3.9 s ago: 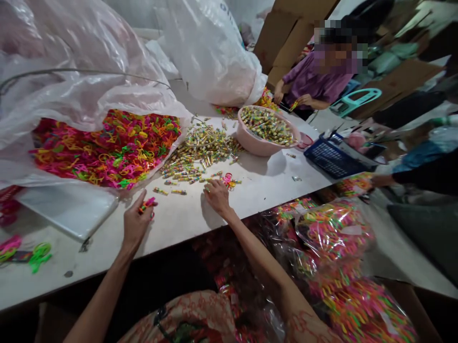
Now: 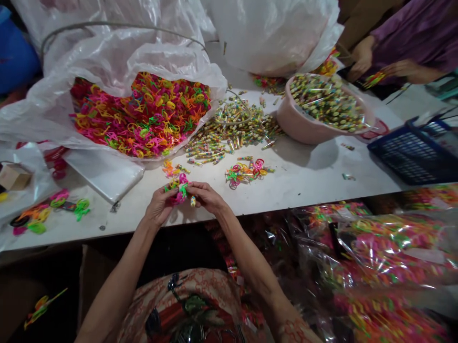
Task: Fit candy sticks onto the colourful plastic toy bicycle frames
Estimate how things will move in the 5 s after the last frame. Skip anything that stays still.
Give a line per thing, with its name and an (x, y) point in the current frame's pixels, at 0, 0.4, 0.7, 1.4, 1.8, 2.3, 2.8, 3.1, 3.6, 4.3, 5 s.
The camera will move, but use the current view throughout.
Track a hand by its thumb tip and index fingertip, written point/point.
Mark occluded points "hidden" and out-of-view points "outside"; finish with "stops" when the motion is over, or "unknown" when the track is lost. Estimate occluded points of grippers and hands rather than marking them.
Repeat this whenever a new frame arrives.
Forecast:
green toy bicycle with magenta wheels: (182, 188) (184, 195) (184, 197) (187, 196) (197, 199) (224, 180) (224, 180) (224, 180) hidden hidden hidden
wrapped candy stick: (192, 199) (194, 197) (200, 191) (195, 196) (206, 201) hidden hidden hidden hidden hidden hidden
green toy bicycle with yellow and pink wheels: (171, 188) (176, 190) (176, 192) (174, 195) (182, 197) (170, 191) (182, 192) (187, 196) (217, 185) (231, 181) (231, 181)
wrapped candy stick: (183, 170) (183, 170) (183, 170) (183, 170) (183, 170) (179, 168) (193, 192) (197, 196) (230, 189) hidden hidden
orange toy bicycle with yellow wheels: (170, 170) (170, 170) (170, 170) (170, 170) (170, 170) (170, 170) (170, 170) (170, 170) (170, 170) (174, 183) (186, 197)
wrapped candy stick: hidden hidden hidden hidden hidden hidden hidden hidden hidden (196, 174) (195, 194)
left hand: (181, 189)/(177, 183) (182, 190)/(180, 186) (186, 189)/(188, 187) (189, 196)/(184, 192) (197, 197)/(191, 195) (178, 190)/(174, 186) (188, 195)/(185, 190) (192, 199)/(189, 194) (199, 193)/(197, 190) (175, 181)/(173, 174) (189, 195)/(187, 183)
right hand: (184, 189)/(185, 193) (187, 188)/(187, 188) (194, 194)/(194, 189) (195, 193)/(194, 193) (203, 196)/(203, 198) (184, 169)/(180, 171) (195, 192)/(192, 192) (198, 197)/(196, 192) (223, 188)/(221, 187) (194, 172)/(193, 173) (196, 193)/(193, 194)

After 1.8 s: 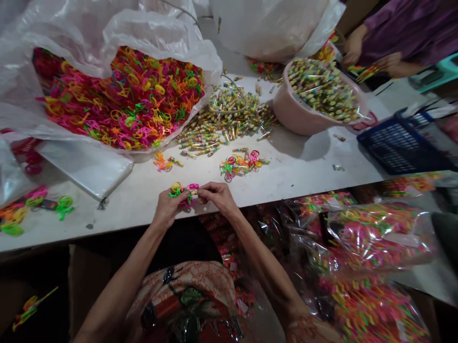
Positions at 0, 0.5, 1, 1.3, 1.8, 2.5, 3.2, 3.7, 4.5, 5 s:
green toy bicycle with magenta wheels: (192, 193) (220, 172) (220, 172) (220, 172) hidden hidden hidden hidden hidden hidden
green toy bicycle with yellow and pink wheels: (176, 191) (163, 185) (176, 187) (181, 191) (213, 178) (228, 173) (228, 173) (228, 173) hidden hidden
wrapped candy stick: (175, 162) (173, 159) (188, 186) (192, 190) (226, 182) hidden hidden hidden hidden hidden
orange toy bicycle with yellow wheels: (162, 163) (162, 163) (162, 163) (162, 163) (162, 163) (166, 176) (181, 191) (196, 192) hidden hidden
wrapped candy stick: hidden hidden hidden hidden hidden (190, 166) (190, 188) (205, 190) hidden hidden
wrapped candy stick: hidden hidden hidden hidden hidden hidden hidden hidden (198, 156) (205, 180)
left hand: (192, 191)/(186, 189) (171, 184)/(167, 180) (182, 189)/(179, 184) (186, 194)/(184, 188) (194, 187)/(191, 183) (168, 174)/(165, 166) (184, 189)/(181, 177) (200, 192)/(198, 181) unknown
right hand: (198, 190)/(198, 191) (178, 161)/(174, 163) (189, 185)/(186, 186) (193, 191)/(190, 186) (219, 181)/(217, 180) (188, 164)/(187, 165) (191, 187)/(188, 187) (204, 188)/(202, 191) (196, 162)/(195, 158) (205, 179)/(209, 176)

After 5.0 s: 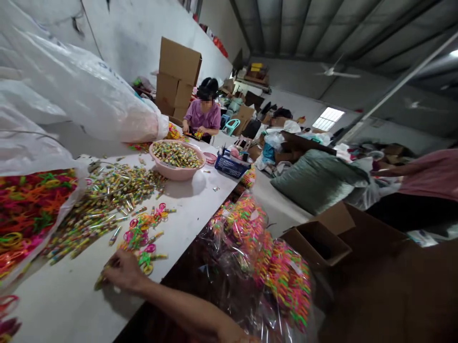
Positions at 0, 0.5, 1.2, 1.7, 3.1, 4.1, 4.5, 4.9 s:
pink toy bicycle with orange and yellow wheels: hidden (53, 319) (64, 313) (70, 315) (118, 273) (84, 279) stops
wrapped candy stick: (104, 276) (77, 298) (81, 300) (85, 304) (128, 263) hidden hidden hidden
yellow and pink toy bicycle: hidden hidden hidden hidden hidden (40, 310) (112, 285) (78, 294)
wrapped candy stick: hidden hidden hidden hidden hidden (60, 279) (95, 266) (61, 281)
right hand: (103, 275)/(108, 268) (69, 294)/(86, 285) (80, 289)/(90, 284) (86, 293)/(97, 290) (123, 260)/(125, 267) (63, 276)/(63, 277) (68, 286)/(78, 280) (64, 282)/(66, 282)

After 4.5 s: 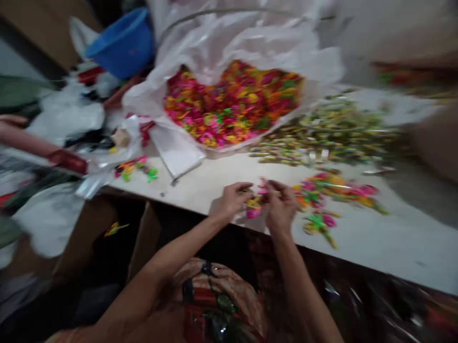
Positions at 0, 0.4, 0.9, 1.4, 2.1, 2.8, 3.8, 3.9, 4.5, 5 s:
yellow and pink toy bicycle: (253, 204) (236, 189) (232, 189) (230, 194) (236, 200) (252, 190) hidden hidden hidden hidden
wrapped candy stick: (265, 185) (244, 175) (236, 186) (241, 194) (251, 198) hidden hidden hidden hidden hidden
pink toy bicycle with green and yellow wheels: hidden hidden hidden hidden hidden hidden (230, 183) (230, 185) (234, 194) (260, 195)
wrapped candy stick: hidden hidden hidden hidden hidden (257, 150) (243, 186) (244, 187) (247, 197) hidden
left hand: (242, 194)/(241, 185) (237, 187)/(234, 182) (226, 183)/(221, 183) (233, 194)/(231, 190) (242, 197)/(235, 195) (217, 138)/(224, 139) (234, 186)/(228, 183) (235, 188)/(230, 184) (240, 197)/(234, 193) (260, 204)/(263, 183)
right hand: (248, 182)/(248, 182) (246, 178)/(244, 177) (238, 181)/(236, 182) (242, 192)/(239, 194) (249, 192)/(247, 201) (262, 156)/(251, 153) (245, 185)/(245, 184) (246, 189)/(245, 186) (244, 200)/(244, 197) (292, 189)/(287, 184)

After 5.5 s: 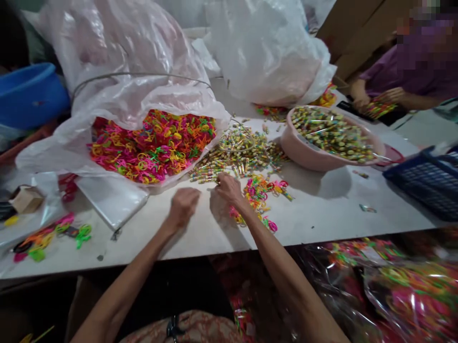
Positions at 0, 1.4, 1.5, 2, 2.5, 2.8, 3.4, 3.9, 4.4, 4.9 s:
yellow toy bicycle with pink wheels: hidden (171, 199) (173, 202) (183, 215) (187, 220) (193, 219) hidden hidden hidden hidden
wrapped candy stick: hidden (189, 213) (191, 211) (192, 215) (196, 221) (203, 221) hidden hidden hidden hidden
pink toy bicycle with red and yellow wheels: hidden (181, 213) (181, 213) (181, 213) (181, 213) (181, 213) (183, 213) (185, 215) (194, 223) (209, 225)
wrapped candy stick: hidden hidden hidden hidden hidden hidden (205, 177) (195, 212) (202, 218) (214, 223)
left hand: (198, 197)/(204, 196) (168, 197)/(165, 195) (173, 200)/(168, 198) (183, 211)/(177, 213) (189, 216)/(183, 218) (197, 215)/(190, 218) (183, 207)/(178, 204) (188, 213)/(183, 202) (196, 220)/(192, 213) (209, 225)/(206, 219)
right hand: (219, 186)/(214, 184) (191, 212)/(191, 210) (191, 211)/(192, 209) (192, 217)/(192, 213) (196, 223)/(195, 218) (200, 222)/(199, 220) (206, 181)/(200, 181) (197, 213)/(195, 212) (202, 220)/(202, 215) (211, 222)/(209, 220)

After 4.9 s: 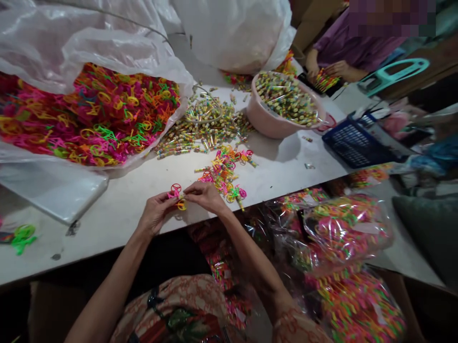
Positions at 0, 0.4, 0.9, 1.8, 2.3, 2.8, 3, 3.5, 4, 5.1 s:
pink toy bicycle with red and yellow wheels: (177, 196) (176, 187) (176, 187) (176, 187) (176, 187) (176, 187) (176, 187) (176, 187) hidden hidden
yellow toy bicycle with magenta wheels: hidden hidden hidden (146, 189) (157, 195) (157, 193) (160, 193) (169, 195) (181, 187) hidden
wrapped candy stick: hidden hidden (173, 181) (167, 182) (168, 194) (167, 192) (168, 193) (176, 194) hidden hidden
wrapped candy stick: hidden hidden hidden hidden hidden hidden hidden hidden (171, 151) (166, 187)
left hand: (180, 198)/(178, 194) (138, 155)/(144, 149) (115, 165)/(115, 153) (140, 188)/(134, 182) (155, 195)/(152, 193) (155, 194)/(153, 193) (159, 195)/(156, 194) (170, 195)/(167, 197) (137, 141)/(141, 130) (154, 190)/(150, 184)
right hand: (183, 195)/(181, 193) (196, 163)/(191, 163) (173, 171)/(178, 175) (170, 187)/(171, 185) (168, 190)/(169, 189) (170, 186)/(172, 190) (170, 188)/(173, 191) (176, 188)/(178, 194) (173, 152)/(168, 153) (170, 183)/(171, 185)

